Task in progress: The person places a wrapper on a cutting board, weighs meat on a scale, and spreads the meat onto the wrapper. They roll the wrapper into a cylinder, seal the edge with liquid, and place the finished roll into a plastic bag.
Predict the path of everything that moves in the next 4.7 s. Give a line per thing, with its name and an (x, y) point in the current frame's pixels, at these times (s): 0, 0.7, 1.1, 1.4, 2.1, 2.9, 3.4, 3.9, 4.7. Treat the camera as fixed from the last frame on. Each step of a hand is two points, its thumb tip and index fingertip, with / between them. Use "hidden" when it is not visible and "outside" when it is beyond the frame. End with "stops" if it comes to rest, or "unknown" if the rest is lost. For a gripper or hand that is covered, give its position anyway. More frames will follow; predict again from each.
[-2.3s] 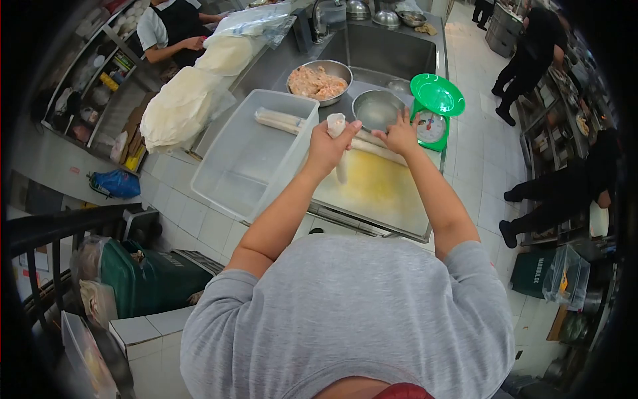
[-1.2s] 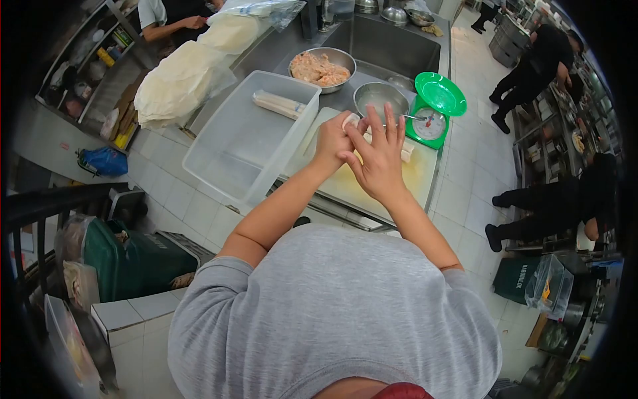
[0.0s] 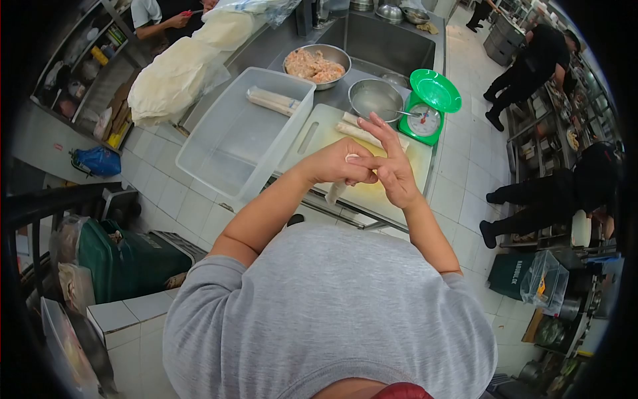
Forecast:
filled spring roll: (339, 184) (350, 181) (357, 185) (353, 174) (360, 143) (362, 173) (371, 169) (344, 136) (356, 133)
left hand: (371, 180)/(368, 180) (379, 157)/(364, 166) (379, 141)/(366, 161) (379, 134)/(371, 156) (385, 142)/(375, 153) (378, 143)/(377, 147) (362, 175)/(375, 174) (365, 136)/(356, 139) (374, 132)/(369, 136)
right hand: (376, 170)/(358, 165) (403, 174)/(379, 158) (404, 176)/(388, 143) (405, 159)/(378, 143) (406, 153)/(382, 143) (377, 171)/(375, 149) (399, 160)/(394, 146) (368, 118)/(381, 116) (364, 142)/(367, 132)

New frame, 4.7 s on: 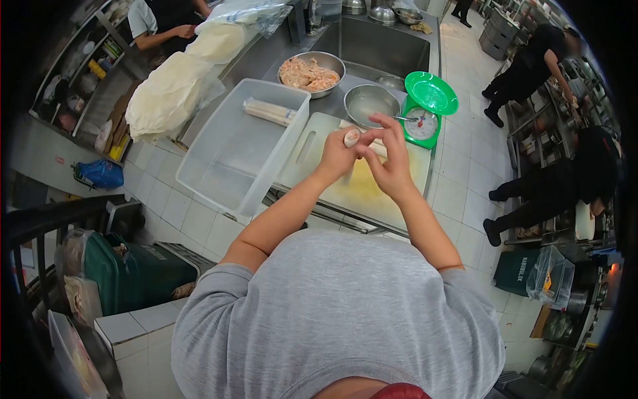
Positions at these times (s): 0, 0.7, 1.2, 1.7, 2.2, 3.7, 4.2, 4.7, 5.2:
filled spring roll: (351, 143) (349, 166) (343, 183) (342, 187) (350, 167) (370, 137) stops
clear plastic bag: hidden hidden hidden hidden hidden (232, 7) (244, 7) outside outside
left hand: (369, 141)/(364, 145) (371, 163)/(365, 166) (364, 168)/(360, 170) (365, 176)/(363, 177) (336, 126)/(335, 138) (209, 15)/(202, 19) (250, 6)/(247, 5) outside outside
right hand: (358, 153)/(361, 143) (379, 164)/(358, 157) (375, 164)/(351, 157) (359, 172)/(349, 164) (357, 188)/(362, 176) (396, 162)/(409, 157) (402, 236)/(414, 234) (398, 228)/(411, 226) (388, 187)/(406, 176)

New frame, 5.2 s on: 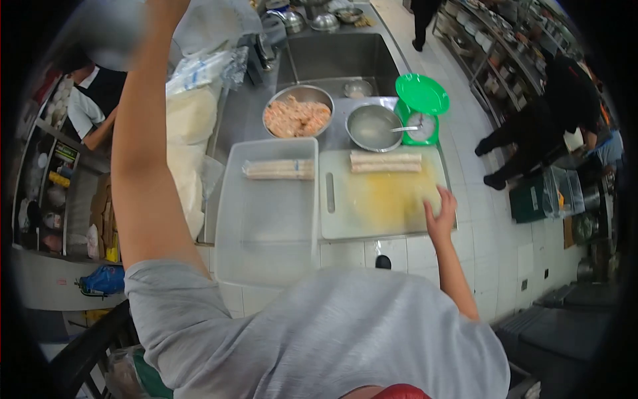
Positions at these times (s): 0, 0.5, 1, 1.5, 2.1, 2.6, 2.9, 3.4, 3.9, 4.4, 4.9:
filled spring roll: (386, 159) (376, 161) (440, 159) (441, 149) (440, 179) (392, 225) (398, 228) (390, 219) (385, 217) (391, 211) (386, 205)
clear plastic bag: (214, 22) (386, 67) (364, 190) (389, 207) (403, 206) (376, 205) (379, 206) (375, 194) (372, 196) (374, 193) (365, 187)
left hand: outside (382, 96)/(384, 85) (409, 224)/(413, 212) (353, 187)/(343, 183) (392, 198)/(386, 180) (386, 262)/(389, 258) (391, 258)/(391, 255) (358, 228)/(353, 229) (350, 230)/(345, 232) (389, 218)/(380, 212) (377, 212)/(373, 212)
right hand: (426, 202)/(438, 187) (398, 169)/(398, 157) (453, 176)/(454, 169) (447, 170)/(444, 163) (443, 200)/(440, 193) (411, 214)/(404, 209) (415, 210)/(407, 202) (414, 217)/(409, 205) (411, 202)/(410, 189) (398, 206)/(397, 198) (402, 174)/(399, 164)

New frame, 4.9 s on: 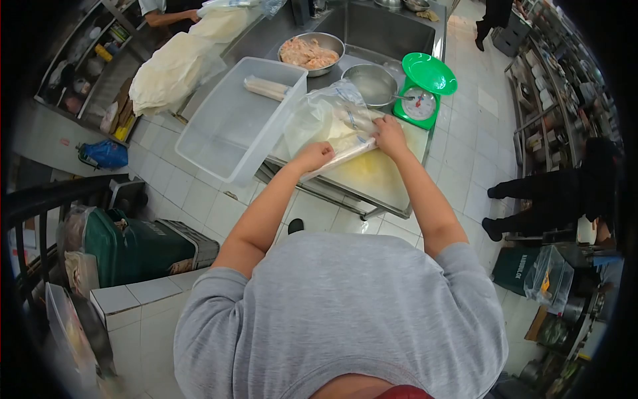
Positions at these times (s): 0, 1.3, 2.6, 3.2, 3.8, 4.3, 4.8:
filled spring roll: (346, 155) (342, 155) (345, 139) (337, 155) (338, 155) (338, 158) (334, 153)
filled spring roll: (367, 124) (342, 143) (344, 132) (336, 150) (337, 151) (337, 154) (334, 150)
filled spring roll: (372, 115) hidden (382, 120) (399, 121) (333, 139) stops
clear plastic bag: (331, 127) (328, 133) (333, 124) (334, 140) (329, 140) (331, 142) (332, 145)
left hand: (333, 155)/(331, 154) (327, 153)/(324, 150) (338, 143)/(334, 133) (324, 119)/(328, 135) (320, 148)/(320, 141) (326, 172)/(326, 149) (317, 139)/(304, 125)
right hand: (375, 134)/(377, 123) (360, 129)/(357, 124) (359, 122)/(365, 117) (424, 121)/(422, 115) (348, 135)/(341, 133) (357, 165)/(349, 145) (352, 131)/(352, 121)

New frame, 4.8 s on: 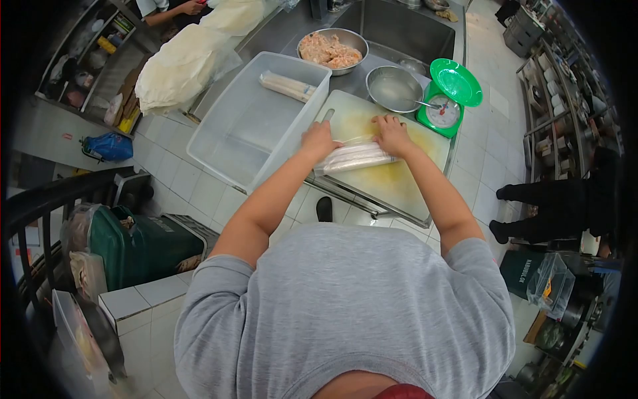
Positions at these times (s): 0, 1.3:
filled spring roll: (357, 160) (313, 113)
filled spring roll: (357, 156) (311, 110)
filled spring roll: (357, 151) (308, 108)
clear plastic bag: (356, 151) (310, 111)
left hand: (340, 144)/(326, 129) (309, 143)/(324, 103)
right hand: (376, 137)/(376, 127) (327, 98)/(322, 77)

